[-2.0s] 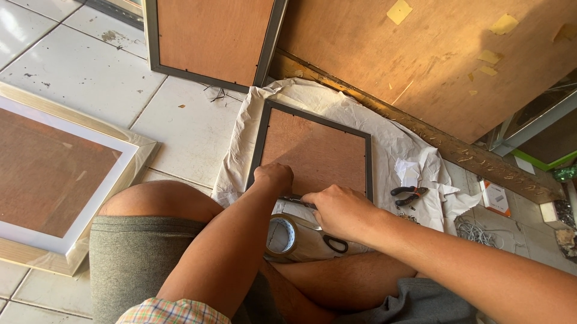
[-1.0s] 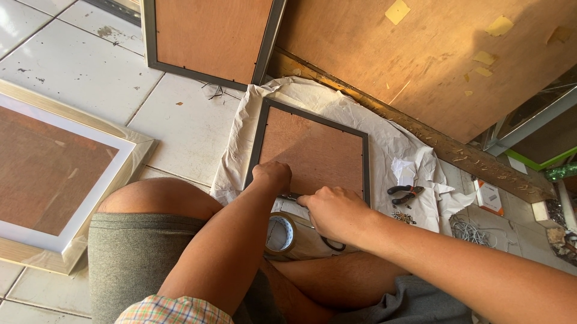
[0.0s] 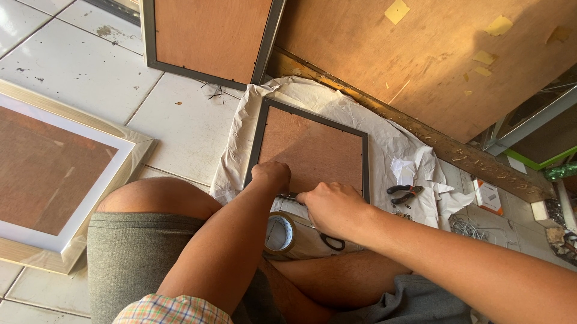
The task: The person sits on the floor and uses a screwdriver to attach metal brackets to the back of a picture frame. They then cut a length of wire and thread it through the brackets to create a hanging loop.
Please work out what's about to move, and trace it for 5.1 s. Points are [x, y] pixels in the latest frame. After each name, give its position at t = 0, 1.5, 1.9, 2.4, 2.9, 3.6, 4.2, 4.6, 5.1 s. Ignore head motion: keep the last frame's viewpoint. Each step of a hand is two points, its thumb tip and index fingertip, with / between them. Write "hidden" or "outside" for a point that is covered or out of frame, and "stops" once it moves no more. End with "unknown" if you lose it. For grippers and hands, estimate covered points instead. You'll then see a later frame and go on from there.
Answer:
small dark picture frame with plywood back: [310, 153] [336, 157] stops
screwdriver with red collar: [290, 197] [323, 196] [321, 194] [326, 198] [328, 192] [327, 195] [329, 192] stops
left hand: [283, 191]/[281, 179] [309, 191]/[320, 180] [296, 199]/[310, 196] stops
right hand: [315, 207]/[309, 208] [347, 200]/[340, 203] [326, 212]/[326, 215] [334, 211]/[332, 209] [350, 198]/[344, 198] [339, 207]/[342, 208] [355, 198]/[345, 198] [338, 189]/[339, 185] [337, 192]/[332, 187]

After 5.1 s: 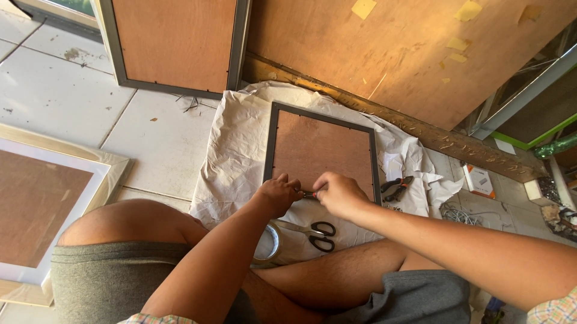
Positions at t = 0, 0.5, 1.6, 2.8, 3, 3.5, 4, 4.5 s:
screwdriver with red collar: [313, 193] [307, 193] [346, 180] [311, 166] [327, 160] [302, 190] [309, 191] [307, 193]
left hand: [281, 202]/[298, 198] [281, 204]/[299, 197] [282, 206]/[301, 197] [304, 191]/[304, 186] [318, 174]/[316, 176] [296, 190]/[293, 195] [305, 193]/[299, 199] [304, 194]/[295, 198]
right hand: [319, 195]/[315, 189] [330, 206]/[317, 209] [356, 174]/[353, 187] [319, 179]/[317, 170] [324, 176]/[323, 165] [327, 189]/[318, 182] [323, 189]/[317, 183] [321, 187]/[316, 182]

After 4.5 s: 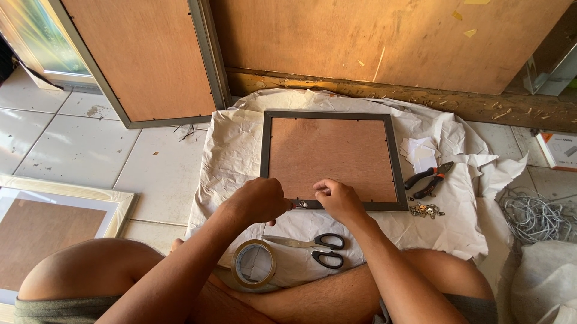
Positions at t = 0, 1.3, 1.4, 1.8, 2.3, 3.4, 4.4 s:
screwdriver with red collar: [289, 204] hidden hidden [302, 201] hidden hidden [302, 201]
left hand: [283, 206]/[279, 212] [301, 209]/[304, 206] [293, 209]/[301, 211] [289, 197]/[291, 195] [302, 201]/[297, 200] [300, 196]/[294, 194] [297, 195]/[285, 195]
right hand: [317, 193]/[314, 188] [309, 202]/[312, 191] [308, 203]/[313, 191] [309, 206]/[313, 192] [310, 204]/[315, 191] [315, 203]/[310, 201] [301, 217]/[301, 202]

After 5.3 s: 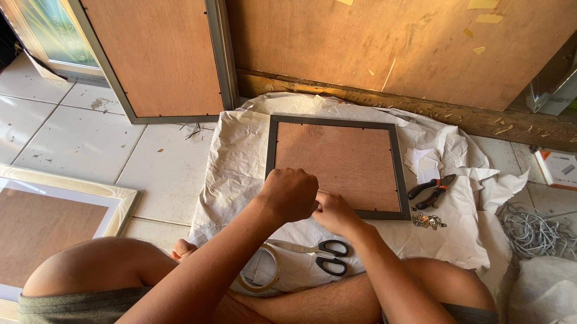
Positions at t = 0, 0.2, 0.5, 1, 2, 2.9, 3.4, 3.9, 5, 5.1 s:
screwdriver with red collar: hidden hidden hidden hidden hidden [292, 205] [365, 179] [437, 204] [364, 204] [364, 205]
left hand: [307, 195]/[299, 197] [309, 196]/[301, 196] [307, 196]/[300, 195] [307, 198]/[301, 197] [301, 200]/[295, 203] [292, 207]/[280, 201] [348, 209]/[353, 182] [318, 236]/[321, 205] [342, 217]/[345, 211] [340, 217]/[342, 214]
right hand: [317, 213]/[318, 212] [318, 211]/[319, 214] [316, 209]/[320, 215] [316, 213]/[319, 216] [315, 210]/[306, 202] [312, 205]/[309, 193] [348, 172]/[342, 178] [424, 215]/[424, 215] [344, 212]/[346, 209] [346, 213]/[347, 212]

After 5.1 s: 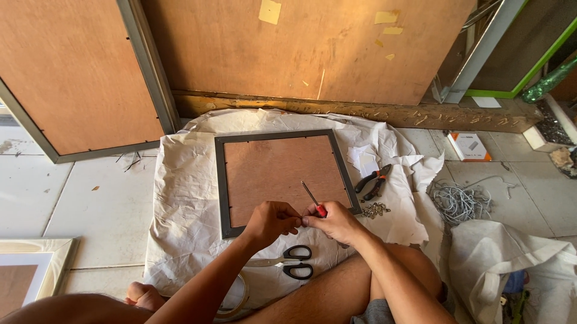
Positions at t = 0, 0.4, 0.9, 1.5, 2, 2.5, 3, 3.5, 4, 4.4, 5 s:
screwdriver with red collar: [318, 206] [375, 190] [375, 192] [370, 200] [329, 190] [296, 199] [294, 198] [291, 199] [275, 214] [279, 223] [291, 168]
small metal ring bracket: [301, 220] [290, 209] [284, 206] [281, 206] [283, 207] [279, 205] [275, 204] [273, 203] [252, 201] [254, 204] [251, 173]
left hand: [299, 222]/[300, 219] [290, 210]/[292, 208] [284, 207]/[285, 204] [282, 206]/[284, 204] [281, 206]/[283, 206] [279, 204]/[278, 205] [276, 201]/[274, 205] [270, 200]/[271, 205] [256, 191]/[256, 196] [254, 191]/[255, 192] [245, 148]/[244, 145]
right hand: [303, 217]/[304, 216] [372, 201]/[367, 199] [372, 208]/[371, 202] [365, 208]/[373, 213] [316, 195]/[320, 201] [282, 202]/[287, 213] [278, 204]/[280, 207] [275, 201]/[277, 202] [270, 230]/[270, 220] [272, 249]/[274, 238] [293, 175]/[293, 167]

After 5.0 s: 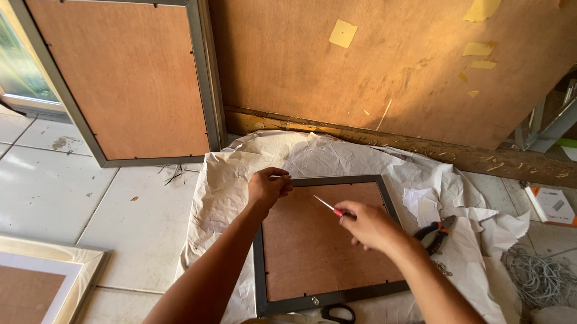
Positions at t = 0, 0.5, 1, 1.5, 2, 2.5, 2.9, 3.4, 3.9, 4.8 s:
screwdriver with red collar: [339, 212] [322, 163] [314, 164] [313, 164] [302, 161] [302, 161] [303, 167] [299, 169] [307, 168] [306, 164]
small metal ring bracket: [291, 207] [291, 180] stops
left hand: [288, 178]/[288, 174] [291, 183]/[294, 180] [291, 183]/[294, 180] [291, 182]/[294, 179] [291, 179]/[293, 178] [290, 180]/[293, 180] [290, 182]/[291, 182] [286, 209]/[286, 183] [290, 210]/[288, 185] [290, 210]/[291, 187]
right hand: [342, 221]/[341, 209] [337, 164]/[328, 157] [325, 164]/[317, 157] [324, 166]/[316, 159] [312, 157]/[303, 155] [310, 158]/[302, 156] [301, 154]/[315, 153] [303, 161]/[299, 161] [323, 162]/[304, 146] [309, 148]/[328, 158]

